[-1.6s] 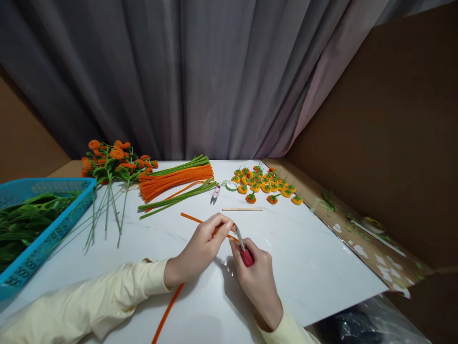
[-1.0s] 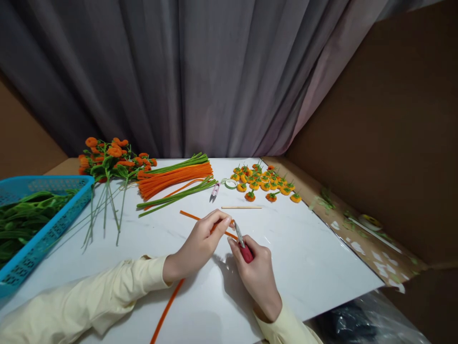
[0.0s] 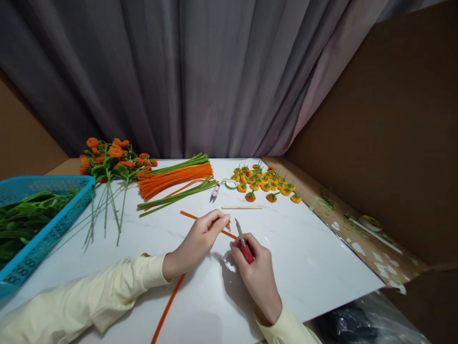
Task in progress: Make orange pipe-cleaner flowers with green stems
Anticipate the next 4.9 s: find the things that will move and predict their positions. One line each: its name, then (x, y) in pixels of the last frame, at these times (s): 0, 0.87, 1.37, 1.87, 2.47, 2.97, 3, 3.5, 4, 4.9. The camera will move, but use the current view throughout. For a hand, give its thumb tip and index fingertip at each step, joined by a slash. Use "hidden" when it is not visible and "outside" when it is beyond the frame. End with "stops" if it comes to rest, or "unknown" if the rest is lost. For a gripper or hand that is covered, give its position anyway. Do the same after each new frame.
red-handled pliers: (245, 247) (343, 236) hidden hidden (380, 259) (380, 259) (380, 259) (380, 259) (374, 254) (381, 249)
doubled orange pipe cleaner: (181, 279) (183, 244) (169, 207) (133, 262) (134, 272) (162, 256) (164, 256) (193, 259) (175, 271) (171, 273)
single orange pipe cleaner: (230, 235) (230, 235) (230, 235) (230, 235) (228, 230) (195, 264) (193, 267) (199, 280) (185, 278) (190, 284)
left hand: (230, 216)/(227, 230) (199, 174)/(196, 188) (162, 153)/(158, 163) (169, 201)/(167, 210) (180, 218)/(179, 218) (225, 225)/(225, 220) (231, 230)/(229, 223) (264, 243)/(259, 249) (244, 247)/(246, 255) (240, 237)/(230, 242)
right hand: (233, 243)/(236, 250) (325, 236)/(339, 245) unknown

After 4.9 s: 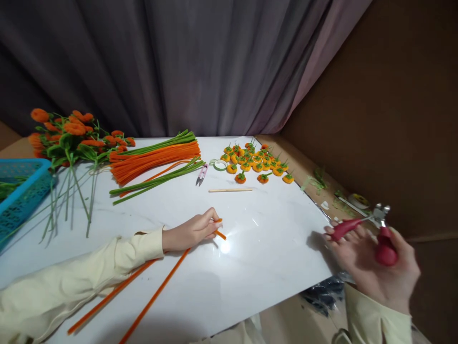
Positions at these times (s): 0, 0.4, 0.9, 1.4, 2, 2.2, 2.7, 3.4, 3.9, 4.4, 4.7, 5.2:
red-handled pliers: (372, 229) (266, 229) (248, 240) (243, 240) (241, 241) (241, 241) (240, 241) (242, 243) (243, 245) (250, 243) (246, 245) (246, 247)
doubled orange pipe cleaner: (143, 268) (144, 267) (151, 269) (151, 269) (152, 269) (152, 269) (153, 267) (154, 272) (158, 277) (161, 279) stops
left hand: (224, 224)/(215, 228) (222, 221)/(218, 230) (215, 219)/(219, 226) (213, 219)/(219, 225) (213, 220)/(219, 226) (213, 220)/(218, 225) (212, 220)/(218, 225) (216, 220)/(219, 227) stops
right hand: (385, 231)/(347, 210) (257, 234)/(259, 224) (237, 240)/(243, 236) (234, 241)/(239, 237) (233, 241)/(237, 237) (233, 242)/(237, 237) (232, 241)/(237, 237) (232, 243)/(240, 242) (236, 244)/(242, 247) (239, 242)/(243, 242) (241, 246)/(241, 241) (242, 248)/(242, 244)

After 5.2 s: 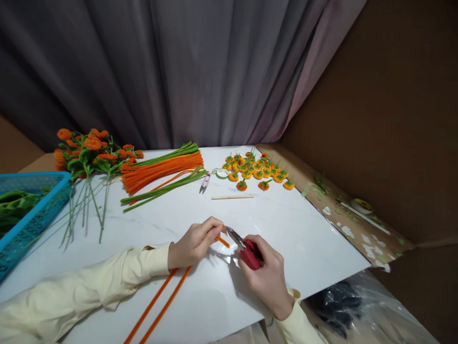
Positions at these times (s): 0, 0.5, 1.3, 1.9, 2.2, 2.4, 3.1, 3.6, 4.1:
red-handled pliers: (247, 250) (251, 248) (248, 248) (248, 248) (248, 248) (249, 248) (250, 251) (250, 250) (255, 255)
doubled orange pipe cleaner: (170, 277) (178, 273) (179, 274) (179, 273) (180, 273) (180, 273) (180, 277) stops
left hand: (219, 227)/(222, 234) (226, 221)/(226, 232) (227, 220)/(225, 231) (227, 221)/(225, 232) (227, 220)/(226, 232) (228, 220)/(226, 232) (228, 222)/(228, 234) (228, 224)/(228, 237) (229, 227)/(229, 239)

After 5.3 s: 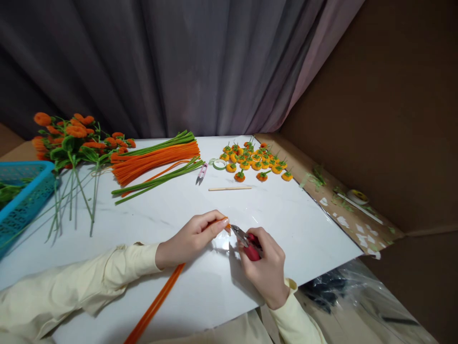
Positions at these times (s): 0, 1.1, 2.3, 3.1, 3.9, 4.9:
red-handled pliers: (247, 245) (357, 212) hidden hidden hidden hidden
doubled orange pipe cleaner: (174, 272) (152, 228) (246, 217) (216, 208) (227, 199) (225, 203)
single orange pipe cleaner: (175, 276) (154, 231) (57, 265) (118, 254) (158, 222) (145, 221)
left hand: (228, 221)/(227, 234) (213, 189)/(212, 196) (167, 193)/(159, 198) (182, 190)/(181, 197) (188, 182)/(194, 177) (192, 176)/(192, 186)
right hand: (246, 243)/(245, 242) (349, 207)/(363, 221) (187, 181)/(191, 190) (188, 191)/(187, 199) (190, 180)/(192, 189) (197, 174)/(198, 187)

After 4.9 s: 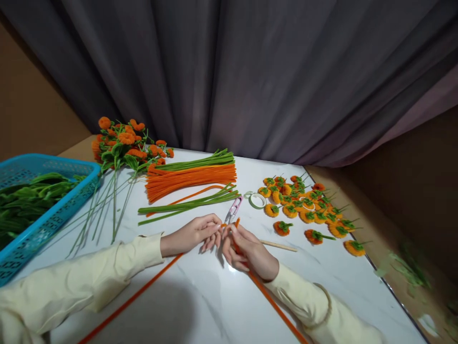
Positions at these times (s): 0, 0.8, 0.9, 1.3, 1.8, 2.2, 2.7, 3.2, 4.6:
doubled orange pipe cleaner: (263, 290) (266, 286) (266, 286) (263, 285) (265, 289) (264, 290) (268, 291) (269, 292) (224, 228)
left hand: (224, 225)/(220, 232) (222, 228)/(218, 239) (222, 228)/(218, 239) (222, 231)/(219, 239) (222, 231)/(218, 242) (221, 231)/(217, 242) (222, 234)/(217, 245) (222, 234)/(218, 243) (219, 239)/(220, 244)
right hand: (230, 225)/(227, 237) (224, 235)/(223, 249) (224, 234)/(223, 248) (224, 234)/(222, 249) (224, 234)/(223, 248) (224, 235)/(221, 242) (224, 235)/(222, 242) (224, 235)/(224, 242) (226, 243)/(218, 230)

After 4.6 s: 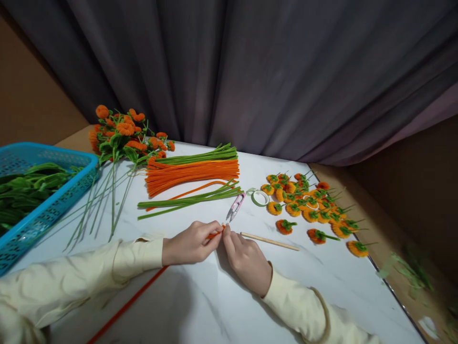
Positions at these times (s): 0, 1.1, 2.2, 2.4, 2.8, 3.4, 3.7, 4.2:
doubled orange pipe cleaner: (226, 226) (281, 314) (280, 314) (280, 314) (279, 312) (268, 300) (265, 299) (263, 297)
left hand: (221, 237)/(222, 241) (223, 232)/(223, 236) (223, 232)/(221, 238) (222, 233)/(220, 239) (222, 231)/(223, 236) (217, 229)/(222, 232) (218, 228)/(223, 229) (215, 232)/(227, 230)
right hand: (227, 241)/(219, 227) (229, 235)/(223, 236) (230, 238)/(224, 237) (230, 238)/(224, 238) (231, 237)/(224, 237) (225, 235)/(222, 239) (226, 234)/(223, 239) (227, 236)/(225, 244)

